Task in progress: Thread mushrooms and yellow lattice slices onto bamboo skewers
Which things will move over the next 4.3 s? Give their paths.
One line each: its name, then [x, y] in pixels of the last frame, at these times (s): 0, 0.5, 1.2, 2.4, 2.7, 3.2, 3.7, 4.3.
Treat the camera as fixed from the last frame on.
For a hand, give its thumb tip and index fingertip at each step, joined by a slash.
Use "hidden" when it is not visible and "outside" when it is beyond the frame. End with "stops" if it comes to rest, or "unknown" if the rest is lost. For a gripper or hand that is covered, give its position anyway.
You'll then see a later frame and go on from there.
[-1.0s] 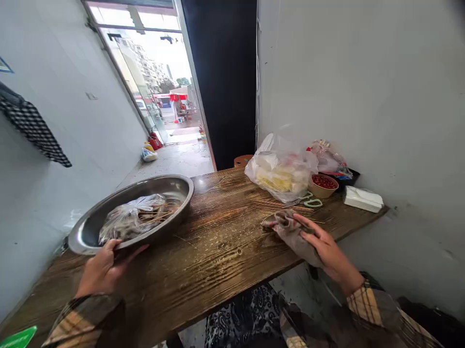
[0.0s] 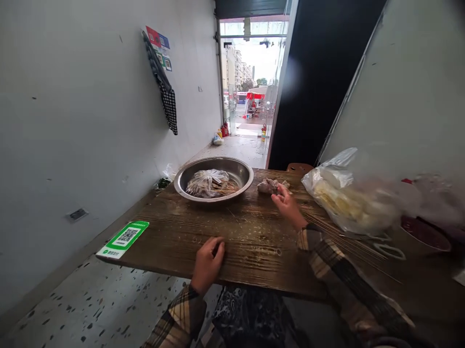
gray-brown cleaning rag: [271, 187] [271, 187] [271, 187] [275, 176] stops
large translucent white plastic bag: [350, 195] [350, 195] [350, 195] [350, 195] [350, 195] [346, 187] [336, 191] [336, 191]
left hand: [225, 242]/[227, 240] [232, 239]/[228, 235] [236, 241]/[230, 234] [280, 191]/[279, 186] [290, 190]/[288, 185] [295, 204]/[290, 204] [296, 210]/[292, 209] [354, 218]/[359, 208]

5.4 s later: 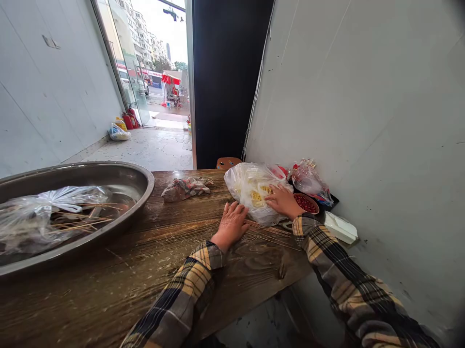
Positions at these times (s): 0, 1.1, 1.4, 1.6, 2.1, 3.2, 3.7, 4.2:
small clear bag of yellow lattice slices: [259, 193] [259, 193] [259, 193] [259, 193] [259, 193] [271, 169] [225, 209] [209, 263]
left hand: [247, 226]/[250, 211] [249, 231]/[253, 213] [249, 228]/[250, 212] [248, 226]/[249, 210] [246, 224]/[248, 202] [245, 228]/[248, 208] unknown
right hand: [269, 200]/[268, 197] [282, 210]/[288, 215] [282, 203]/[286, 209] [278, 190]/[276, 191] [251, 200]/[245, 201] [289, 149]/[289, 152] [234, 175]/[238, 184] [228, 247]/[222, 241]

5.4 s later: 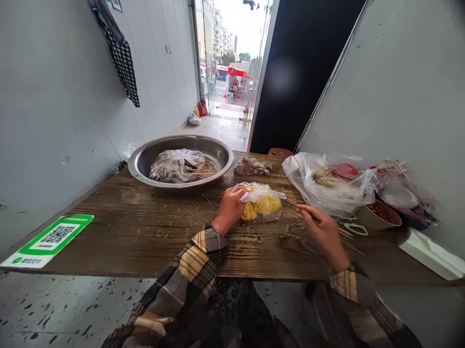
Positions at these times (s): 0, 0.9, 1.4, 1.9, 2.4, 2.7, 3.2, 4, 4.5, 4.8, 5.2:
small clear bag of yellow lattice slices: [260, 203] [254, 205] [252, 206] [250, 205] [249, 203] [251, 202] [247, 202] [249, 203] [249, 205] [251, 204] [256, 202]
left hand: [247, 198]/[253, 196] [252, 201]/[258, 192] [252, 199]/[248, 198] [253, 198]/[252, 198] [253, 198]/[249, 202] [253, 199]/[255, 194] [251, 195]/[250, 197] [252, 196]/[247, 194] [238, 190]/[237, 196] [233, 183]/[236, 187] [246, 202]/[251, 197]
right hand: [302, 214]/[296, 210] [265, 191]/[263, 196] [261, 197]/[256, 193] [263, 195]/[256, 196] [257, 198]/[257, 199] [257, 198]/[256, 199] [256, 196]/[257, 199] [253, 198]/[256, 199] [262, 200]/[262, 202] [280, 185]/[271, 197] [289, 181]/[263, 179]

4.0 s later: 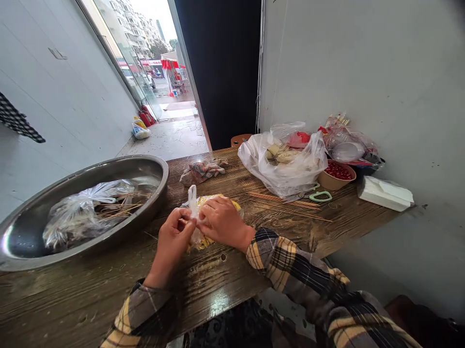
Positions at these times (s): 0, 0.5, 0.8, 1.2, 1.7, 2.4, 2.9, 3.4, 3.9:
small clear bag of yellow lattice slices: [206, 222] [195, 231] [193, 233] [202, 225] [199, 228] [198, 228] [200, 235] [206, 252] [192, 263]
left hand: [196, 221]/[192, 219] [175, 221]/[177, 229] [163, 217]/[174, 218] [195, 227]/[200, 218] [174, 222]/[183, 216] [172, 226]/[172, 239] [188, 234]/[189, 229] [195, 248]/[191, 233] [127, 257]/[133, 260]
right hand: [198, 223]/[203, 221] [198, 229]/[201, 230] [213, 202]/[211, 218] [224, 191]/[199, 197] [218, 208]/[206, 196] [214, 210]/[221, 216] [209, 231]/[201, 225] [212, 230]/[211, 220] [244, 252]/[256, 251]

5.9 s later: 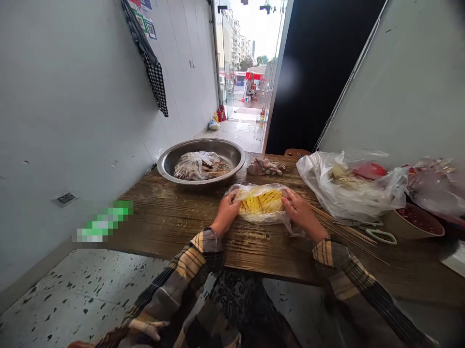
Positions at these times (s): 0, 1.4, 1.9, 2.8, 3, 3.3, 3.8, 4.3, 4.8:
small clear bag of yellow lattice slices: [262, 204] [263, 201] [266, 206] [269, 214] [268, 214] [267, 213] [268, 191] stops
right hand: [283, 199]/[280, 189] [279, 183]/[270, 186] [277, 188]/[274, 198] [283, 191]/[279, 192] [293, 196]/[290, 188] [283, 233]/[292, 203] [288, 197]/[290, 181] [277, 219]/[270, 211] [292, 210]/[289, 206]

